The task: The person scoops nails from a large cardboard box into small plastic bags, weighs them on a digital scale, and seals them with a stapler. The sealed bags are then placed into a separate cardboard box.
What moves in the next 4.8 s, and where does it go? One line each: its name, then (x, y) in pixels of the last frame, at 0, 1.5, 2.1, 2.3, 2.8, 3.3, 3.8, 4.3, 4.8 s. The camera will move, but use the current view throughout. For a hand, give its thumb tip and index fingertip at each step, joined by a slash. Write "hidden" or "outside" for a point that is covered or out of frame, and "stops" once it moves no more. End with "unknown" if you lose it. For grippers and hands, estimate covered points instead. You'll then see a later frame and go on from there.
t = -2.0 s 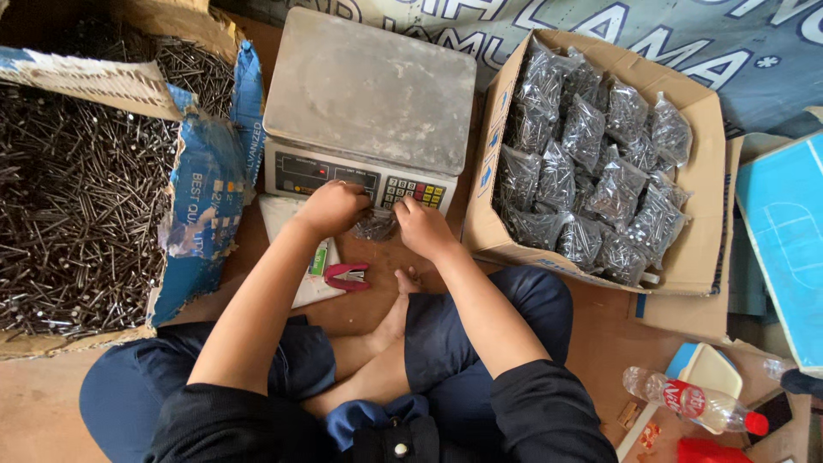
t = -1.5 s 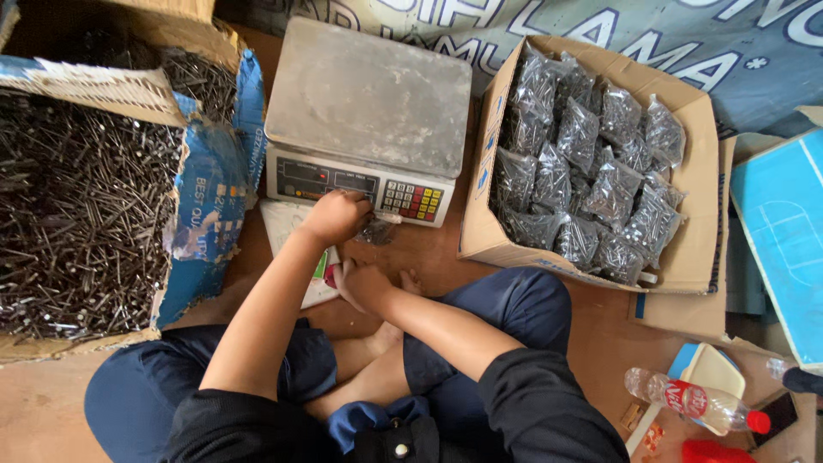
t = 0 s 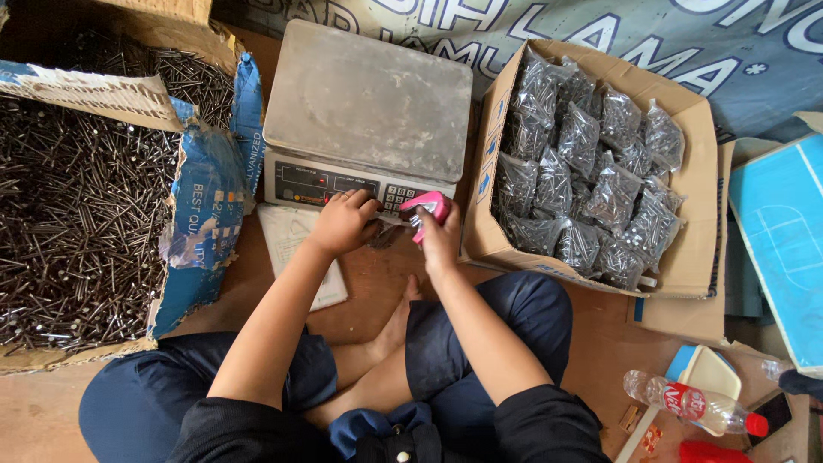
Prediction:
pink stapler: (426, 210) (433, 267) (433, 267) (433, 267) (433, 267) (433, 267) (423, 253) (425, 233) (423, 207)
left hand: (377, 224)/(376, 208) (351, 215)/(349, 211) (350, 234)/(352, 222) (351, 226)/(355, 214) (356, 225)/(349, 214) (382, 221)/(380, 219) (385, 224)/(382, 219) stops
right hand: (417, 206)/(437, 199) (397, 223)/(390, 215) (393, 235)/(394, 228) (396, 232)/(389, 209) (400, 221)/(402, 219) (420, 218)/(426, 218) (413, 256)/(438, 241) (420, 238)/(431, 230) (418, 207)/(438, 202)

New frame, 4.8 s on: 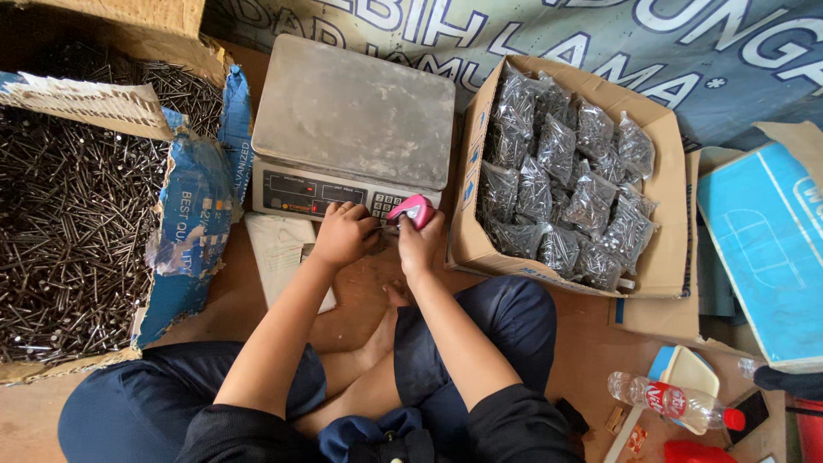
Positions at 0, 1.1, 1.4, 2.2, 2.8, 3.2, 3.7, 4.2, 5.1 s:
small clear plastic bag of nails: (382, 238) (376, 241) (376, 242) (372, 240) (372, 240) (367, 241) (365, 241) (363, 239) (355, 240)
pink stapler: (410, 212) (389, 225) (388, 224) (396, 221) (387, 224) (376, 222) (368, 230) stops
left hand: (378, 234)/(373, 226) (380, 234)/(372, 225) (379, 229)/(372, 225) (362, 228)/(355, 227) (364, 235)/(359, 225) (365, 233)/(357, 226) (367, 234)/(358, 226) (363, 239)/(357, 223) (353, 239)/(342, 228)
right hand: (405, 215)/(425, 209) (406, 195)/(396, 202) (406, 195)/(394, 205) (422, 196)/(410, 205) (379, 221)/(392, 196) (368, 215)/(374, 208) (374, 209)/(373, 208) (365, 220)/(373, 208) (364, 211)/(385, 194)

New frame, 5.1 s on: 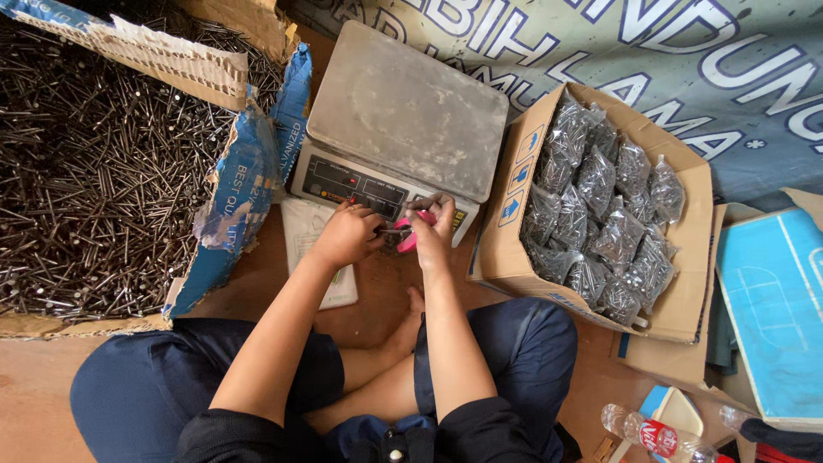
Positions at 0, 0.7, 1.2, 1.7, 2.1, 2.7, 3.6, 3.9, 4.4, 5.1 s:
small clear plastic bag of nails: (391, 239) (385, 242) (400, 243) (406, 240) (407, 242) (424, 242) (448, 329) (440, 346) (555, 334) (692, 181)
pink stapler: (411, 229) (396, 227) (416, 256) (375, 288) stops
left hand: (389, 238)/(380, 225) (380, 246)/(378, 225) (366, 250)/(362, 221) (400, 256)/(398, 220) (397, 236)/(399, 220) (426, 249)/(419, 234) (434, 356)/(421, 330) (433, 368)/(426, 340) (538, 359)/(528, 329) (672, 199)/(656, 181)
right hand: (407, 212)/(430, 199) (409, 194)/(422, 205) (417, 226)/(431, 233) (433, 234)/(446, 226) (419, 231)/(423, 225) (428, 244)/(435, 222) (437, 355)/(443, 323) (438, 346)/(436, 323) (535, 349)/(534, 319) (672, 196)/(663, 189)

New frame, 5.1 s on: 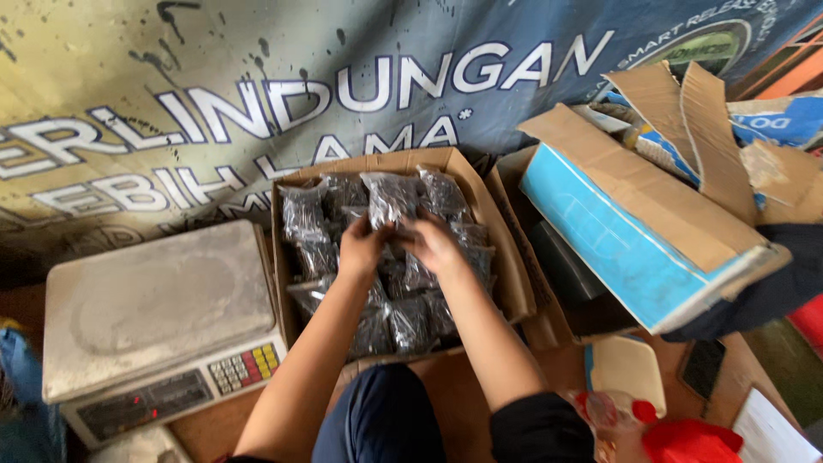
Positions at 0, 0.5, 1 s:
small clear plastic bag of nails: (392, 201) (375, 190) (369, 198)
left hand: (395, 222)/(382, 211) (380, 233)/(376, 211) (359, 266)/(361, 237)
right hand: (397, 217)/(407, 206) (397, 223)/(400, 196) (372, 270)/(362, 235)

